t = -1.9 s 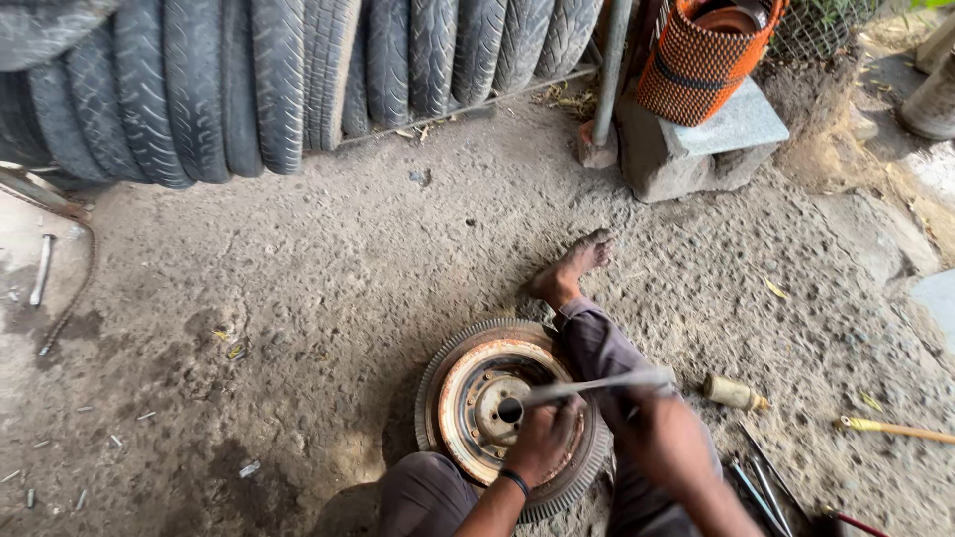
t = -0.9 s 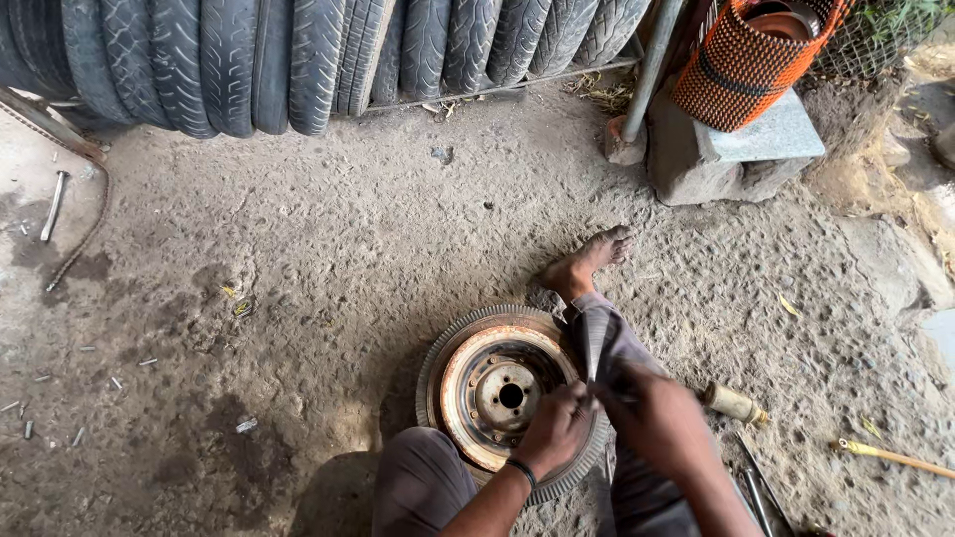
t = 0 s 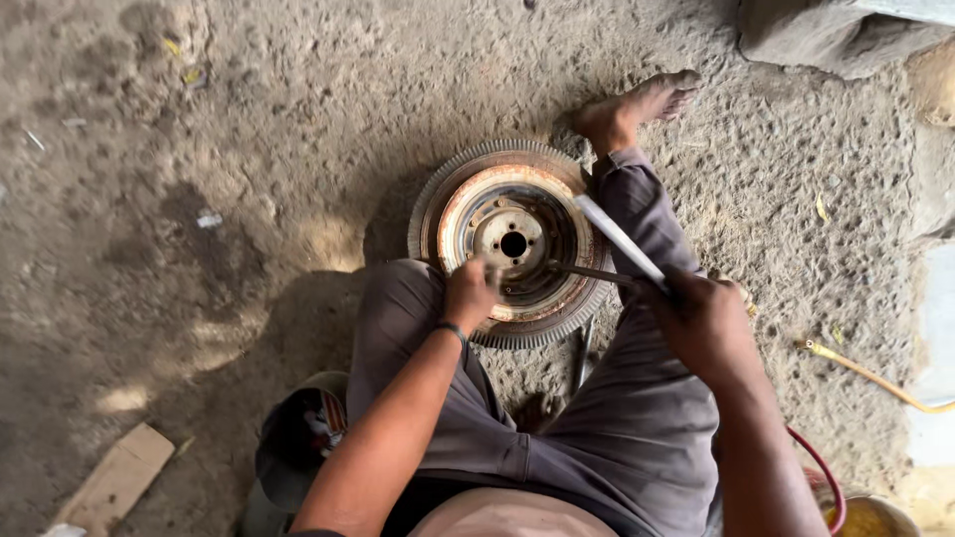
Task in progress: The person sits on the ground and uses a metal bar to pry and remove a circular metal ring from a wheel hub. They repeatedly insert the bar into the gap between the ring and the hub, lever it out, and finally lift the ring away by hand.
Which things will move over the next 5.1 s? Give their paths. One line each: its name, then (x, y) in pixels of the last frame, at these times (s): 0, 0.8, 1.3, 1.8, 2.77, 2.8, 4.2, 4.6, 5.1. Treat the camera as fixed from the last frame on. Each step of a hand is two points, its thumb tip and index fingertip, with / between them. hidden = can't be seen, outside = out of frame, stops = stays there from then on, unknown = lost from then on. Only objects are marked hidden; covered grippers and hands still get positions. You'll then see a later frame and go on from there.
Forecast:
metal T-handle socket wrench: (657, 279) (607, 229) (625, 213) (647, 202) (648, 211) (648, 217) (663, 225) (623, 232) (659, 227)
left hand: (512, 262)/(510, 260) (534, 287)/(546, 276) (524, 294)/(526, 290) (648, 164)/(632, 146) (640, 292)/(617, 281) (658, 291)/(625, 288) (604, 259)/(602, 255) (632, 211)/(648, 190) (631, 285)/(625, 286)
right hand: (642, 288)/(650, 284) (596, 223)/(617, 215) (618, 213)/(639, 209) (623, 229)/(661, 205) (630, 214)/(657, 172) (620, 225)/(653, 170) (658, 218)/(680, 221) (636, 252)/(614, 226) (655, 204)/(664, 206)

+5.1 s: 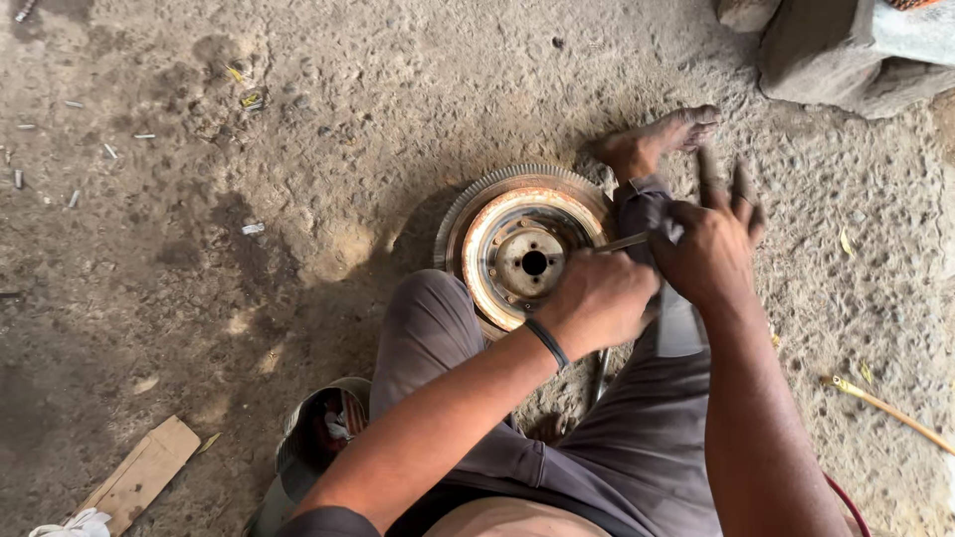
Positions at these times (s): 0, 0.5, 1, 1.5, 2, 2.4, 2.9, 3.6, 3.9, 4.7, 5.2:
metal T-handle socket wrench: (657, 237) (626, 252) (628, 267) (647, 273) (654, 261) (650, 278) (624, 308) (667, 287) (629, 235) (594, 183) (628, 182)
left hand: (629, 291)/(623, 292) (626, 244)/(647, 165) (657, 256)/(658, 249) (651, 265)/(651, 259) (650, 269)/(644, 262) (639, 266)/(631, 272) (533, 298)/(526, 290) (534, 300)/(525, 298) (536, 304)/(525, 300) (617, 108)/(589, 124) (564, 214)/(558, 209)
right hand: (653, 216)/(662, 218) (637, 265)/(635, 270) (591, 244)/(576, 236) (678, 263)/(685, 232) (675, 279)/(658, 250) (653, 294)/(691, 280) (619, 307)/(606, 276) (658, 277)/(648, 268) (609, 238)/(610, 237) (573, 224)/(577, 195) (615, 200)/(629, 184)

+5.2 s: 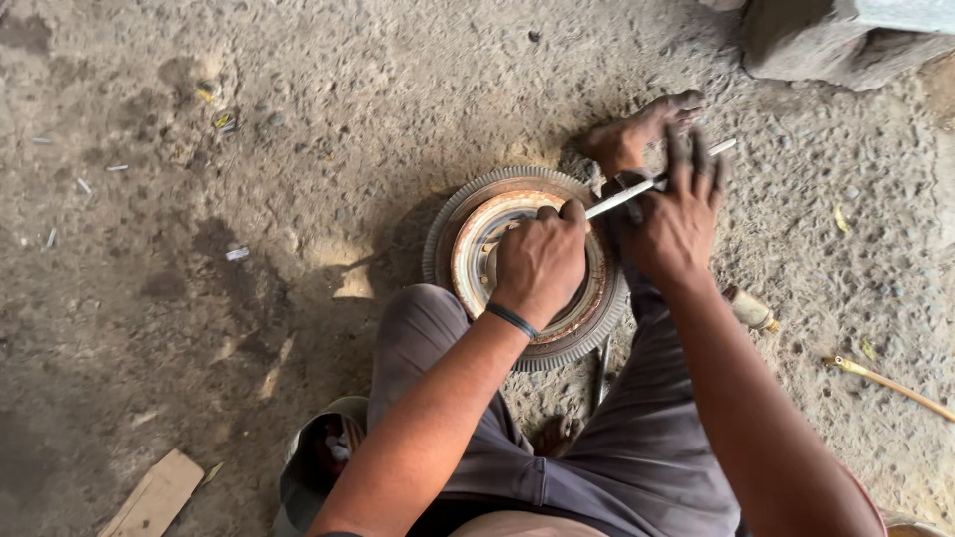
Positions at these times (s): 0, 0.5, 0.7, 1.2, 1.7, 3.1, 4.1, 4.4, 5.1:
metal T-handle socket wrench: (634, 191) (603, 216) (592, 212) (604, 211) (618, 201) (609, 229) (618, 251) (603, 248) (509, 204)
left hand: (570, 226)/(563, 220) (584, 199)/(577, 183) (555, 180)/(587, 148) (609, 264)/(599, 263) (574, 201)/(563, 211) (605, 256)/(623, 235) (507, 272)/(510, 268) (492, 275)/(484, 267) (504, 286)/(484, 225)
right hand: (621, 209)/(635, 192) (609, 219)/(601, 208) (597, 234)/(576, 225) (609, 203)/(584, 185) (643, 212)/(631, 207) (593, 221)/(599, 220) (618, 260)/(617, 249) (592, 256)/(601, 253) (504, 217)/(510, 202)

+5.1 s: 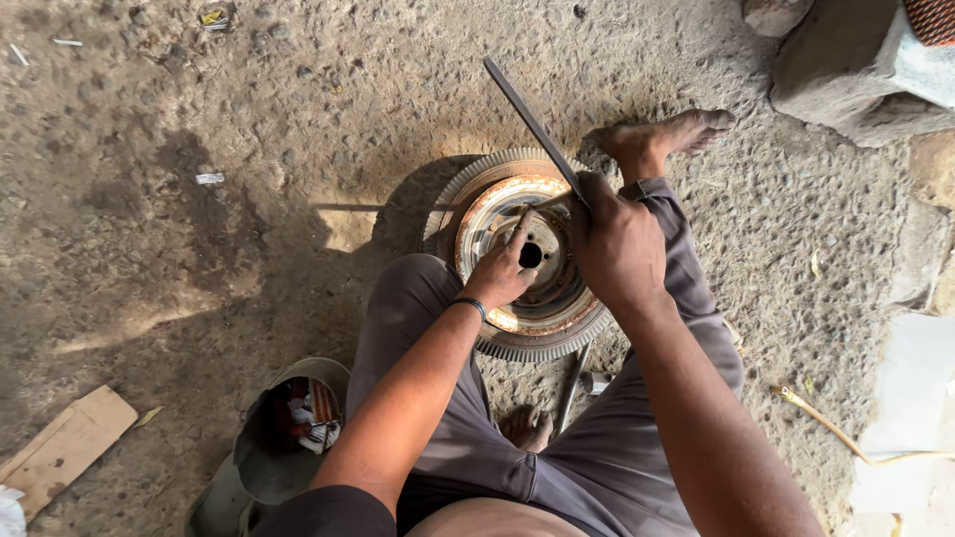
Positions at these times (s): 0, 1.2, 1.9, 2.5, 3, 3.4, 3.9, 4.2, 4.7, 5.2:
metal T-handle socket wrench: (579, 191) (618, 187) (606, 181) (647, 191) (613, 217) (613, 206) (597, 212) (602, 200) (600, 218) (609, 206)
left hand: (535, 273)/(528, 207) (588, 221)/(559, 189) (594, 208)/(576, 172) (586, 231)/(563, 218) (602, 248)/(596, 174) (642, 222)/(644, 199) (603, 220)/(601, 217) (585, 224)/(595, 203) (589, 231)/(594, 213) (599, 220)/(604, 214)
right hand: (572, 203)/(580, 189) (627, 128)/(641, 135) (592, 224)/(568, 192) (629, 193)/(690, 153) (660, 184)/(681, 139) (462, 219)/(459, 188) (586, 148)/(618, 156) (573, 267)/(582, 245) (585, 227)/(586, 198) (646, 200)/(660, 198)

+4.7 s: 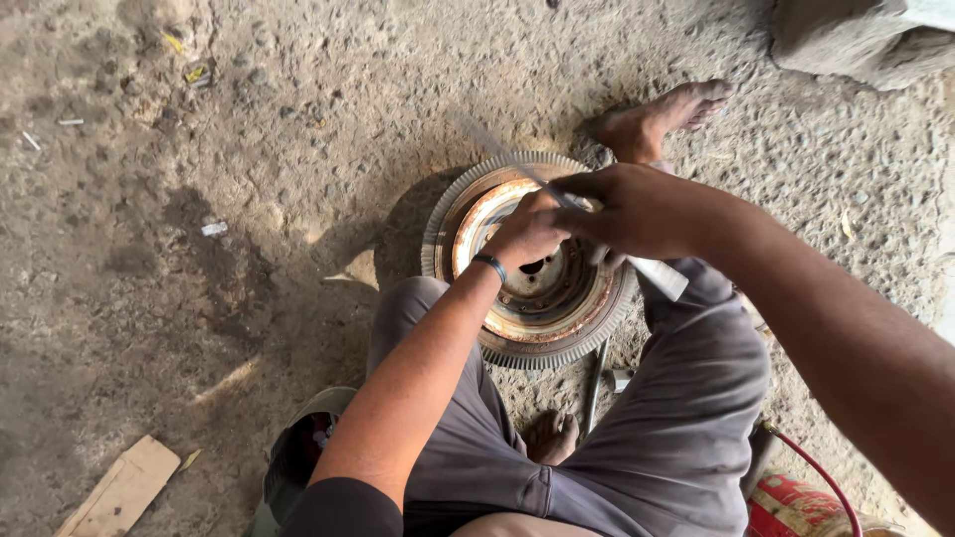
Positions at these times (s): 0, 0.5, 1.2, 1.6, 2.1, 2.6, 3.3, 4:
metal T-handle socket wrench: (575, 209) (581, 197) (581, 349) (570, 352) (563, 322) (540, 226) (526, 220) (517, 195)
left hand: (570, 221)/(574, 202) (576, 210)/(581, 203) (576, 288)/(573, 266) (555, 275)/(540, 267) (532, 270)/(526, 265) (475, 251)/(476, 233) (505, 294)/(492, 280) (488, 243)/(457, 199)
right hand: (551, 223)/(554, 191) (610, 190)/(624, 186) (534, 340)/(562, 307) (543, 367)/(554, 331) (556, 336)/(560, 318) (537, 235)/(559, 231) (572, 130)/(554, 81) (519, 235)/(493, 230)

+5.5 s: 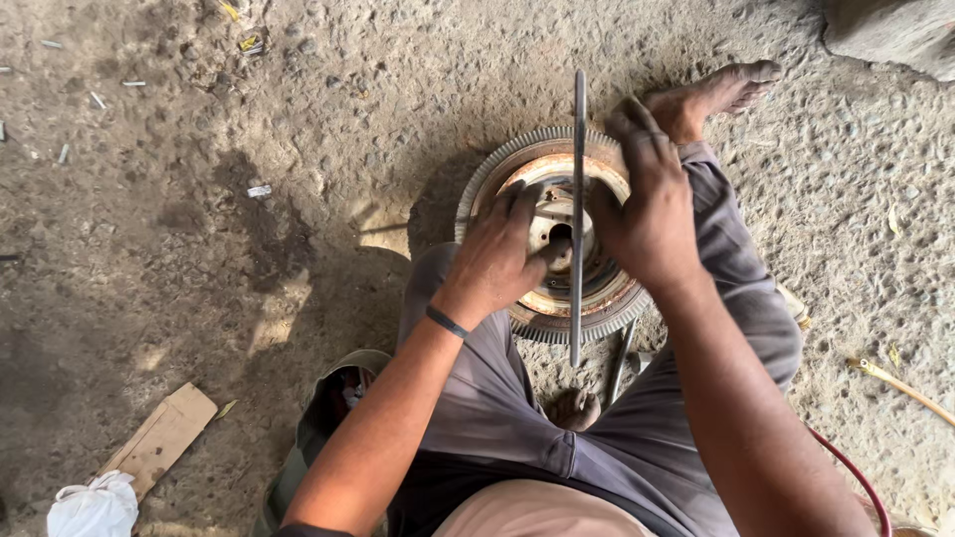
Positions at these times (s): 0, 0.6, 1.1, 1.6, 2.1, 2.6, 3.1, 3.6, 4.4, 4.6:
metal T-handle socket wrench: (577, 216) (604, 198) (575, 201) (578, 204) (579, 206) (535, 231) (484, 233) (536, 265) (561, 287) (565, 293)
left hand: (559, 244)/(532, 185) (576, 190)/(580, 190) (573, 201)/(578, 193) (555, 192)/(579, 188) (584, 201)/(583, 192) (569, 222)/(565, 229) (520, 220)/(524, 227) (560, 263)/(541, 272) (650, 379)/(645, 343) (600, 413)/(601, 385)
right hand: (589, 184)/(602, 128) (587, 216)/(599, 236) (534, 291)/(546, 277) (520, 274)/(545, 263) (545, 330)/(536, 311) (634, 321)/(628, 338) (624, 298)/(618, 315) (672, 256)/(666, 243) (482, 169)/(487, 153) (454, 239)/(500, 185)

